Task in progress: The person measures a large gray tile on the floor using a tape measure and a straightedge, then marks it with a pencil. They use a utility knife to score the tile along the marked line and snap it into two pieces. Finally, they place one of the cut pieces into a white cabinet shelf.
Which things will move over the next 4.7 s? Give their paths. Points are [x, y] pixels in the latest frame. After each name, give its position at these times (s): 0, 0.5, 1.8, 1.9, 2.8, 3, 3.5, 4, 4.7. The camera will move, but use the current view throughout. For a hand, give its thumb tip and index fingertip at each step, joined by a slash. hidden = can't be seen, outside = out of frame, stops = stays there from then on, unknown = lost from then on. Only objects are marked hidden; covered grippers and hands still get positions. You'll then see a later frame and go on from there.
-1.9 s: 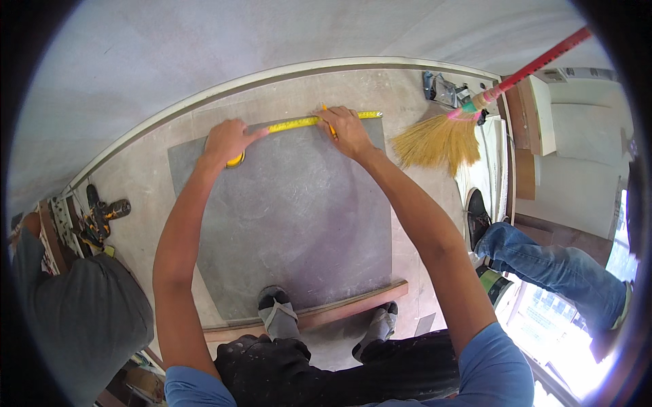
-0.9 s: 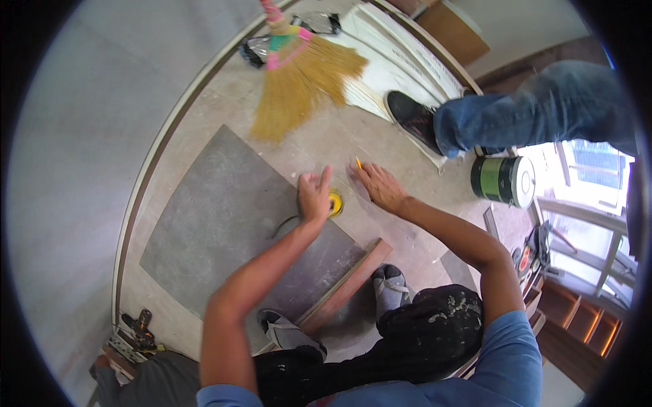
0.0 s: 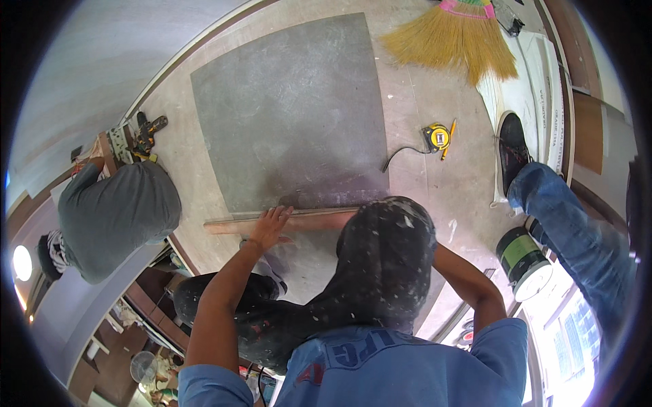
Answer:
long wooden straightedge: [311, 221] [308, 199] [286, 122] [295, 124] [304, 142] [300, 144] [279, 154] [286, 154] [289, 146]
left hand: [289, 238]/[290, 209] [282, 211]/[294, 193] [199, 144]/[195, 118] [219, 117]/[216, 93] [267, 93]/[273, 54] [266, 91]/[272, 53] [256, 62]/[251, 33] [264, 68]/[263, 35] [267, 68]/[259, 31]
right hand: [384, 222]/[383, 203] [377, 228]/[377, 205] [308, 236]/[323, 223] [319, 231]/[334, 221] [334, 238]/[356, 209] [320, 221]/[354, 211] [293, 233]/[308, 225] [298, 231]/[315, 224] [302, 233]/[317, 225]

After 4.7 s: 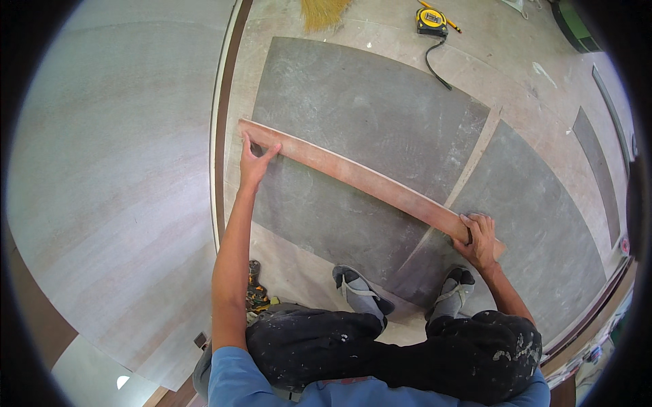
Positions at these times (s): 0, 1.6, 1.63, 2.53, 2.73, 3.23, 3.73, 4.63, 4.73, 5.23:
long wooden straightedge: [372, 183] [371, 186] [371, 187] [385, 190] [385, 190] [385, 190] [384, 190] [379, 186] [382, 187] [382, 161]
left hand: [280, 145]/[245, 133] [280, 149]/[251, 139] [280, 149]/[251, 139] [273, 144]/[250, 137] [273, 143]/[250, 137] [273, 144]/[251, 137] [274, 144]/[251, 137] [290, 152]/[266, 143] [285, 152]/[261, 146] [276, 124]/[275, 116]
right hand: [459, 240]/[464, 216] [457, 242]/[462, 219] [457, 242]/[462, 219] [454, 239]/[459, 214] [454, 239]/[459, 214] [454, 238]/[459, 214] [454, 238]/[460, 214] [458, 239]/[465, 215] [453, 239]/[461, 214] [497, 290]/[508, 292]

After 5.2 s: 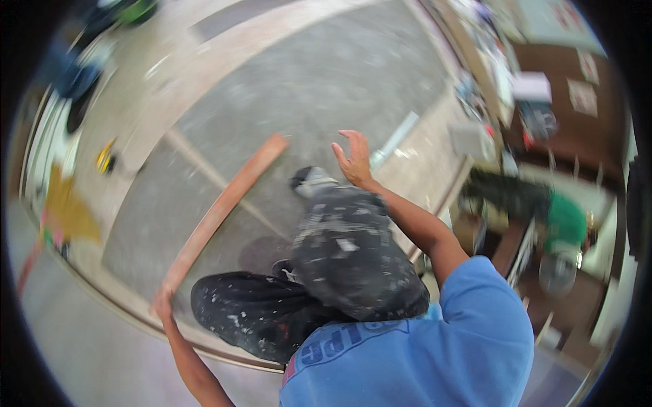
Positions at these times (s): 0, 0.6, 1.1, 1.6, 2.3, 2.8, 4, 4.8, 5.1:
long wooden straightedge: [217, 214] [205, 217] [218, 222] [209, 230] [208, 255] [205, 256] [203, 257] [216, 240] [218, 241]
gray utility knife: [378, 159] [361, 170] [379, 98] [97, 161] [153, 265] [159, 303] [167, 279] [239, 184] [184, 223]
left hand: [166, 289]/[163, 286] [166, 289]/[167, 286] [181, 280]/[175, 289] [182, 282]/[175, 293] [171, 329]/[179, 326] [168, 320]/[174, 316] stops
right hand: [331, 148]/[339, 134] [353, 179]/[359, 186] [368, 114]/[378, 117] [124, 145]/[137, 122] [165, 255]/[163, 242] [170, 289]/[169, 279] [179, 266]/[179, 253] [252, 181]/[249, 167] [203, 211]/[204, 197]

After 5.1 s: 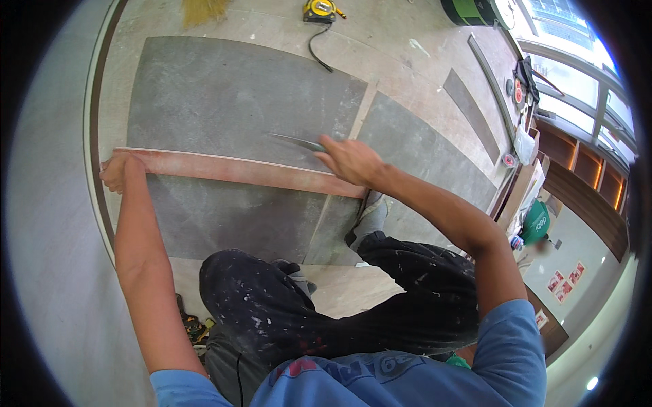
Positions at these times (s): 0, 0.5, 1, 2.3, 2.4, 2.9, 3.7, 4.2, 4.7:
long wooden straightedge: [244, 171] [217, 171] [245, 170] [244, 169] [247, 170] [226, 172] [247, 170] [226, 169] [219, 172]
gray utility knife: [308, 144] [148, 144] [353, 179] [352, 177] [365, 181] [183, 142] [368, 181] [185, 134] [200, 155]
right hand: [319, 157]/[327, 148] [153, 152]/[167, 141] [351, 183]/[358, 174] [348, 182]/[354, 171] [370, 187]/[376, 178] [193, 150]/[204, 141] [367, 186]/[373, 178] [196, 144]/[208, 135] [213, 161]/[223, 151]

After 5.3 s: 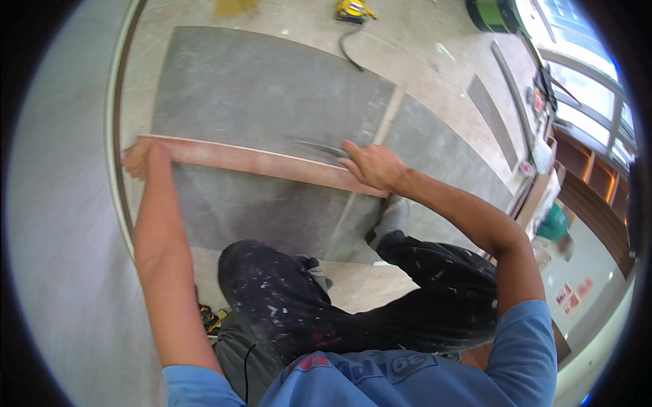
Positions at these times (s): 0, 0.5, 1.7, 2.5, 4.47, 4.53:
long wooden straightedge: [267, 164] [243, 164] [242, 159] [270, 164] [264, 159] [261, 161]
gray utility knife: [331, 151] [177, 130] [181, 126] [406, 167] [135, 102] [133, 105]
left hand: [133, 150]/[140, 156] [133, 148]/[140, 152] [134, 149]/[140, 152] [128, 141]/[132, 151] [147, 156]/[139, 161] [147, 157]/[139, 162]
right hand: [344, 163]/[353, 154] [181, 137]/[195, 129] [191, 133]/[203, 124] [417, 180]/[423, 175] [122, 114]/[135, 110] [122, 116]/[134, 112]

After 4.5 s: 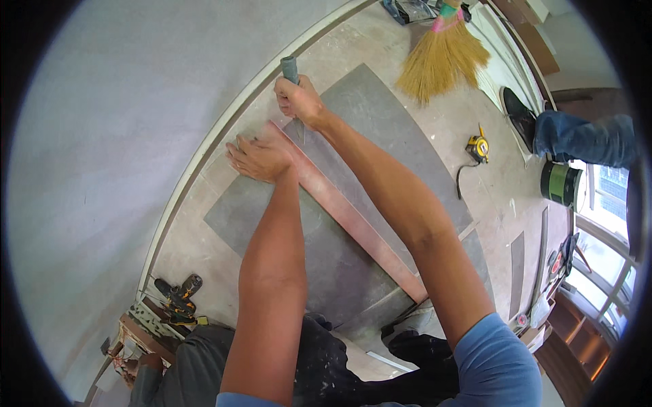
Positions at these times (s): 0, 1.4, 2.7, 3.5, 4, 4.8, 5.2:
long wooden straightedge: [348, 217] [344, 211] [337, 217] [333, 219] [336, 211] [331, 219] [332, 217]
gray utility knife: [293, 86] [298, 63] [298, 138] [294, 141] [317, 152] [308, 153] [302, 141]
right hand: [275, 85]/[289, 94] [298, 49]/[298, 57] [310, 165]/[307, 134] [307, 170]/[304, 133] [327, 174]/[329, 143] [318, 172]/[319, 153] [309, 159]/[315, 152]

